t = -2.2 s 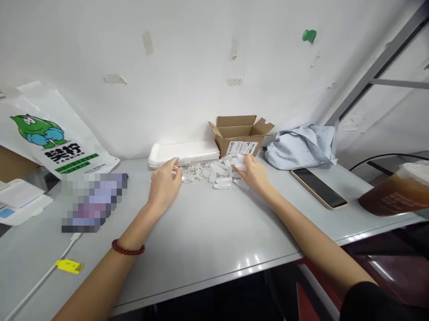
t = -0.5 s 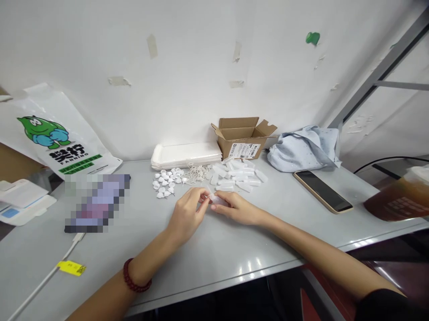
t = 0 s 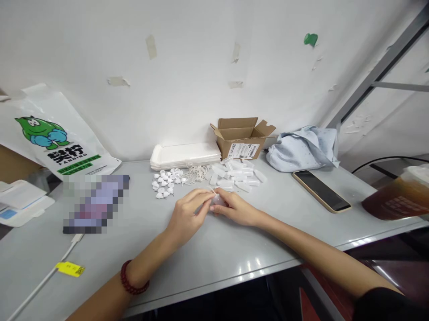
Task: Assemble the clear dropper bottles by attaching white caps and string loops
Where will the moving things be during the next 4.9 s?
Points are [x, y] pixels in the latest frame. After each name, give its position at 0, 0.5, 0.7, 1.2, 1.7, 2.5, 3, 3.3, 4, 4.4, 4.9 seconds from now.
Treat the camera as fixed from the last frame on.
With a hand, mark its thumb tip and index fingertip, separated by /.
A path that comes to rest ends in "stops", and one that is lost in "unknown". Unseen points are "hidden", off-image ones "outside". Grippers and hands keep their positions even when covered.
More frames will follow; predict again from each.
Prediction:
clear dropper bottle: [217, 202] [218, 205] [215, 203] [210, 195] [216, 200] [170, 210] [173, 220] stops
clear dropper bottle: hidden hidden hidden hidden hidden hidden hidden [219, 187] [218, 189] [214, 194] [212, 195]
left hand: [209, 201]/[218, 197] [218, 199]/[214, 203] [214, 198]/[213, 201] [210, 198]/[210, 191] [217, 211]/[220, 195] [175, 219]/[181, 205] [183, 193]/[183, 188] [179, 190]/[192, 187] [179, 182]/[189, 180] [207, 195]/[208, 186] [208, 195]/[207, 192]
right hand: [210, 208]/[210, 203] [207, 213]/[209, 194] [207, 213]/[208, 194] [213, 203]/[212, 193] [212, 201]/[216, 197] [212, 208]/[212, 212] [214, 203]/[213, 205] [224, 189]/[218, 188] [222, 194]/[217, 190] [217, 198]/[214, 193] [215, 201]/[212, 195]

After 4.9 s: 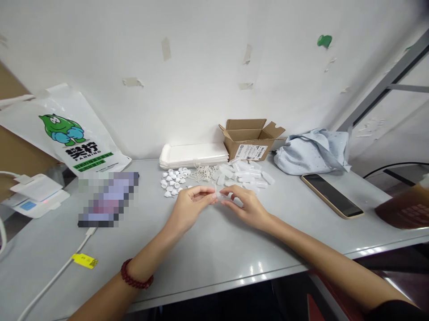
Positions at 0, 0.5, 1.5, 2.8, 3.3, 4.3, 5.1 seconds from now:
clear dropper bottle: [221, 195] [221, 195] [225, 206] [227, 209] [222, 217] [195, 215] [186, 211]
white string loop: [216, 189] [214, 186] [218, 196] hidden hidden [196, 201] hidden
left hand: [217, 195]/[216, 192] [218, 194]/[219, 192] [220, 208]/[228, 203] [226, 215]/[229, 201] [222, 222]/[224, 209] [182, 230]/[185, 207] [181, 221]/[183, 208]
right hand: [223, 201]/[220, 195] [223, 201]/[220, 195] [229, 213]/[218, 202] [222, 201]/[224, 201] [220, 210]/[220, 209] [203, 235]/[201, 213] [184, 229]/[185, 204]

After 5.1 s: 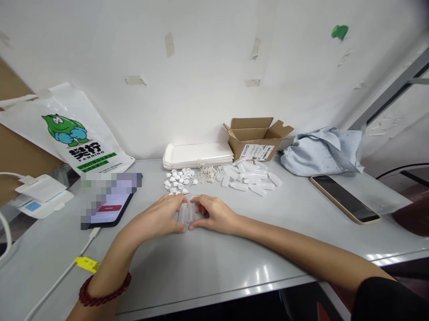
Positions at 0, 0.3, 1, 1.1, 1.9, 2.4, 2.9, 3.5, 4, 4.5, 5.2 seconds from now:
clear dropper bottle: [182, 214] [185, 215] [186, 213] [187, 213] [187, 212] [187, 212] [188, 211] [188, 211] [188, 212] [200, 213] [200, 213]
clear dropper bottle: [190, 213] [193, 216] [195, 214] [195, 214] [195, 214] [195, 213] [196, 214] [196, 212] [196, 212] [198, 210] [203, 214]
left hand: [186, 224]/[187, 210] [188, 227]/[189, 211] [189, 223]/[193, 203] [189, 222]/[193, 203] [191, 224]/[192, 204] [190, 226]/[188, 202] [191, 222]/[187, 204] [191, 222]/[187, 206] [191, 224]/[185, 207] [197, 212]/[184, 205] [191, 177]/[196, 178]
right hand: [188, 232]/[189, 206] [191, 236]/[191, 210] [195, 232]/[193, 209] [194, 232]/[192, 208] [194, 231]/[191, 206] [194, 232]/[191, 207] [195, 231]/[192, 206] [194, 232]/[192, 207] [195, 228]/[192, 205] [194, 231]/[192, 205] [219, 187]/[224, 181]

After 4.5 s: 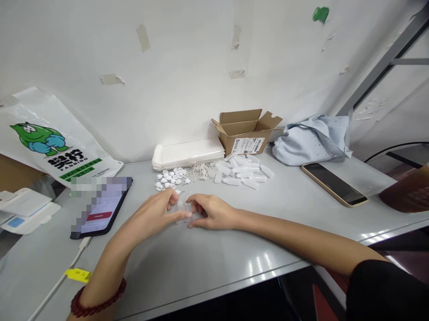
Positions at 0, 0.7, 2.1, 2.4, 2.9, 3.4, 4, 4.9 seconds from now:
clear dropper bottle: hidden hidden [215, 183] [214, 184] [215, 188] [216, 189] [213, 194] [216, 199]
left hand: [189, 212]/[176, 205] [182, 177]/[188, 177] [202, 182]/[202, 184] [203, 182]/[203, 185] [204, 183]/[205, 185] [207, 189]/[209, 187] [211, 191]/[215, 193] [216, 204]/[220, 190]
right hand: [188, 230]/[184, 205] [211, 184]/[216, 178] [220, 189]/[221, 182] [220, 190]/[223, 184] [218, 194]/[220, 189] [214, 195]/[215, 179] [212, 201]/[208, 188] [213, 190]/[213, 189]

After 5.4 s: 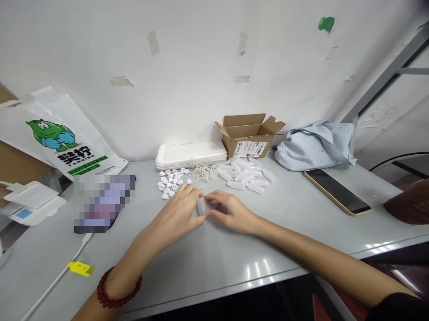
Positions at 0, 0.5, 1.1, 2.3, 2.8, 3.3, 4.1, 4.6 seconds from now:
clear dropper bottle: [191, 212] [191, 212] [191, 212] [181, 211] [181, 212] [180, 217] stops
left hand: [201, 212]/[205, 201] [199, 217]/[201, 208] [181, 193]/[180, 193] [192, 225]/[193, 198] [189, 224]/[193, 204] [186, 184]/[191, 183] [198, 190]/[204, 175] [193, 185]/[199, 158]
right hand: [207, 211]/[201, 203] [207, 219]/[200, 208] [206, 221]/[200, 213] [203, 228]/[199, 214] [202, 227]/[200, 214] [205, 223]/[202, 207] [220, 186]/[221, 182] [220, 185]/[223, 180]

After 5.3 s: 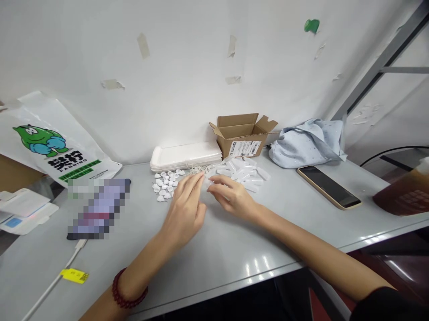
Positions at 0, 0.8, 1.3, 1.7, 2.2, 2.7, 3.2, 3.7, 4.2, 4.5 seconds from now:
clear dropper bottle: [208, 183] [211, 184] [210, 188] [211, 193] [200, 189] [207, 197] [200, 206] [200, 209] [200, 210] [202, 212]
left hand: [197, 200]/[209, 175] [204, 200]/[215, 180] [204, 192]/[202, 184] [207, 193]/[210, 190] [200, 191]/[199, 178] [209, 203]/[211, 192] [201, 215]/[202, 196] [199, 217]/[203, 198] [199, 219]/[205, 199] [203, 199]/[200, 191]
right hand: [216, 191]/[208, 193] [211, 189]/[210, 179] [211, 192]/[212, 185] [207, 200]/[205, 182] [209, 195]/[206, 184] [206, 196]/[208, 190] [205, 205]/[202, 201] [206, 209]/[203, 206] [207, 212]/[203, 207] [208, 205]/[205, 199]

